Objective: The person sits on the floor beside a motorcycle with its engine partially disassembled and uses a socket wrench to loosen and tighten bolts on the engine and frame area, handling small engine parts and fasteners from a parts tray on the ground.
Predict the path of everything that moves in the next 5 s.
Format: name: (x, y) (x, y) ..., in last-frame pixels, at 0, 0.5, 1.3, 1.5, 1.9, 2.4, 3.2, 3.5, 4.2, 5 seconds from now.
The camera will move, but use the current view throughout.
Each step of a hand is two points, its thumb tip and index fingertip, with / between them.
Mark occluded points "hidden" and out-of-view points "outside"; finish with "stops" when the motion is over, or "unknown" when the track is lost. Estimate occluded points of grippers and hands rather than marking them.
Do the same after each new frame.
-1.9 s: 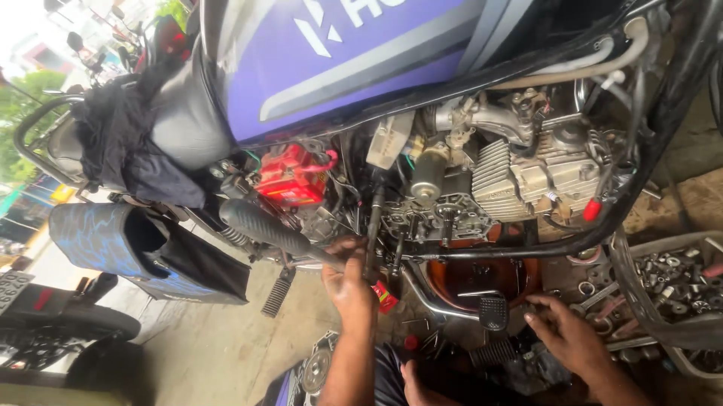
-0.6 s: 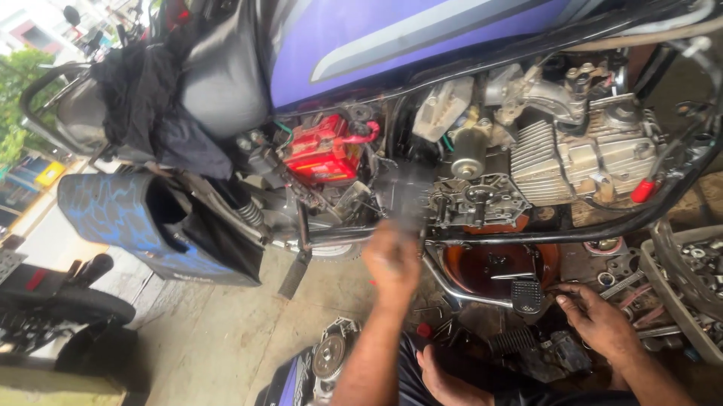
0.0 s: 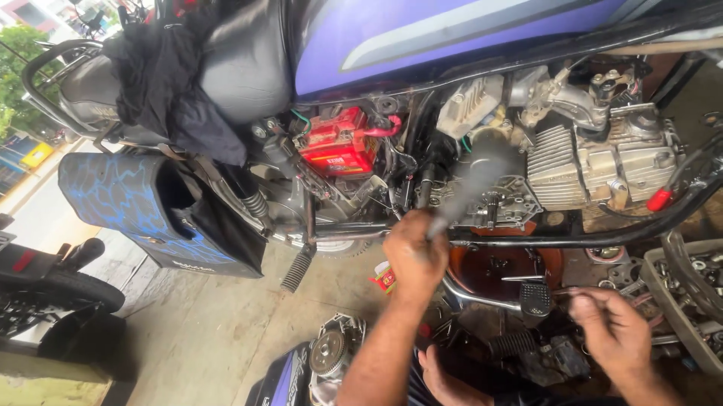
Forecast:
ratchet socket wrench with grey handle: (443, 220) (493, 239) (485, 231) (357, 223) (468, 225) (467, 222) (346, 212) (369, 206) (393, 204) (349, 213)
left hand: (431, 228)/(437, 216) (449, 241)/(451, 228) (450, 242)/(448, 232) (401, 225)/(400, 221) (427, 230)/(433, 220) (432, 228)/(432, 214) (382, 214)/(374, 207) (414, 217)/(419, 209) (402, 213)/(396, 205) (397, 207)/(393, 201)
right hand: (578, 303)/(572, 291) (473, 243)/(441, 237) (458, 257)/(430, 242) (423, 254)/(415, 231) (460, 252)/(420, 237) (455, 249)/(422, 228) (416, 245)/(410, 220) (418, 250)/(414, 223) (437, 242)/(414, 219) (441, 235)/(414, 215)

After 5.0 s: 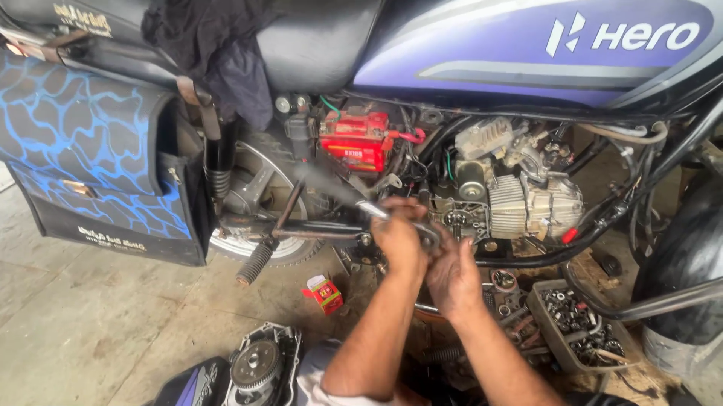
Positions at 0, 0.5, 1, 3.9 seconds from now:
ratchet socket wrench with grey handle: (371, 210) (355, 217) (367, 215) (328, 400)
left hand: (420, 213)/(418, 207) (401, 215)/(398, 207) (406, 218)/(400, 211) outside/(356, 400)
right hand: (473, 239)/(428, 224) (470, 240)/(422, 227) (476, 237)/(435, 232) (449, 187)/(456, 193)

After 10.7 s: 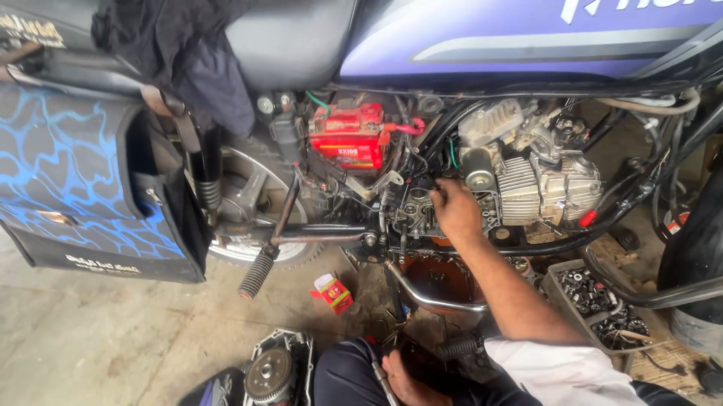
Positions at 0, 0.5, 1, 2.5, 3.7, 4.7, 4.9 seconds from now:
black triangular mounting plate: (423, 186) (428, 199) (445, 279) hidden hidden hidden hidden
black clutch cable with metal end: hidden hidden (434, 214) (380, 181) (382, 194) (379, 190) (370, 177)
right hand: (431, 191)/(439, 180) (430, 203)/(437, 210) (452, 269)/(450, 274) (396, 129)/(391, 118) (318, 122)/(314, 113) (312, 125)/(305, 101) (393, 148)/(391, 138)

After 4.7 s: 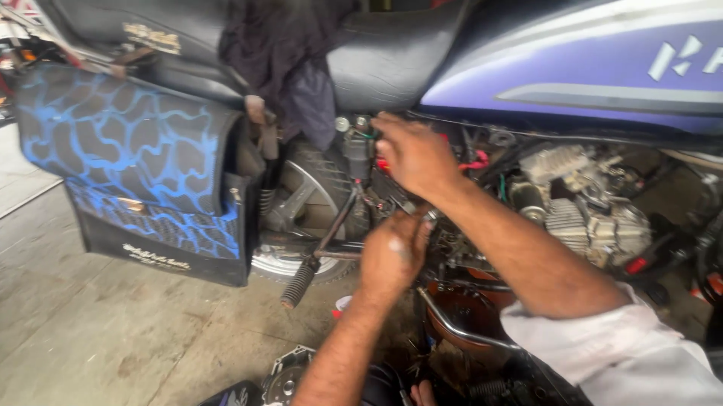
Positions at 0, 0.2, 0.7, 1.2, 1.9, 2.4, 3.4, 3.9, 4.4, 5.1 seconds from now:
black triangular mounting plate: hidden hidden (428, 258) (444, 279) (460, 280) (384, 385) (294, 395) (298, 394) (294, 397) (463, 373)
black clutch cable with metal end: (432, 214) (424, 201) (446, 208) (455, 229) (468, 252) (439, 232) (421, 138) (418, 130) (423, 135) (429, 146)
left hand: (428, 225)/(426, 205) (413, 217)/(409, 200) (412, 238)/(406, 226) (434, 260)/(423, 247) (449, 269)/(436, 262) (370, 358)/(362, 341) (310, 396)/(302, 384) (315, 402)/(307, 389) outside/(298, 396) (480, 395)/(470, 380)
right hand: (383, 145)/(380, 123) (453, 177)/(450, 168) (473, 207)/(467, 188) (474, 237)/(472, 212) (462, 266)/(486, 247) (451, 239)/(446, 211) (459, 182)/(468, 148) (437, 182)/(466, 133) (436, 190)/(477, 143) outside

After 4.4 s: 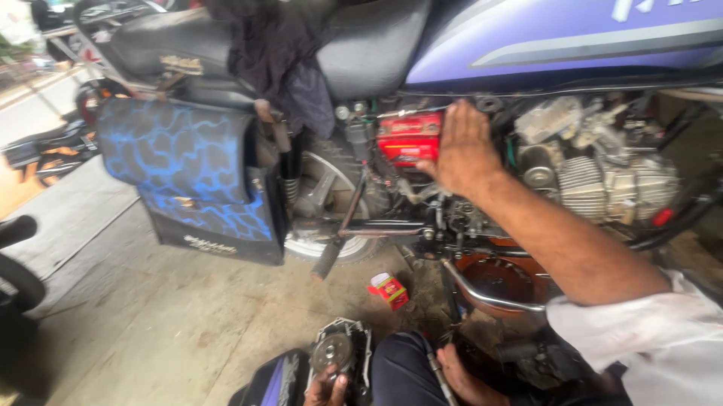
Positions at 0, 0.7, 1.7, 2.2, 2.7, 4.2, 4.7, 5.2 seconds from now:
ratchet socket wrench with grey handle: (444, 386) (444, 386) (444, 386) (444, 386) (444, 386) (444, 386) (444, 386) (444, 401)
black triangular mounting plate: (332, 363) (485, 335) hidden hidden hidden hidden hidden hidden
left hand: (343, 375)/(336, 363) (502, 353)/(492, 340) (494, 363)/(488, 345) (462, 218)/(437, 200) (466, 210)/(456, 196) (382, 207)/(394, 184) (435, 314)/(419, 293) outside
right hand: (425, 162)/(459, 111) (641, 395)/(623, 386) (617, 404)/(604, 394) (576, 389)/(566, 381) (574, 389)/(565, 383) (571, 394)/(561, 385) (563, 400)/(555, 390) outside

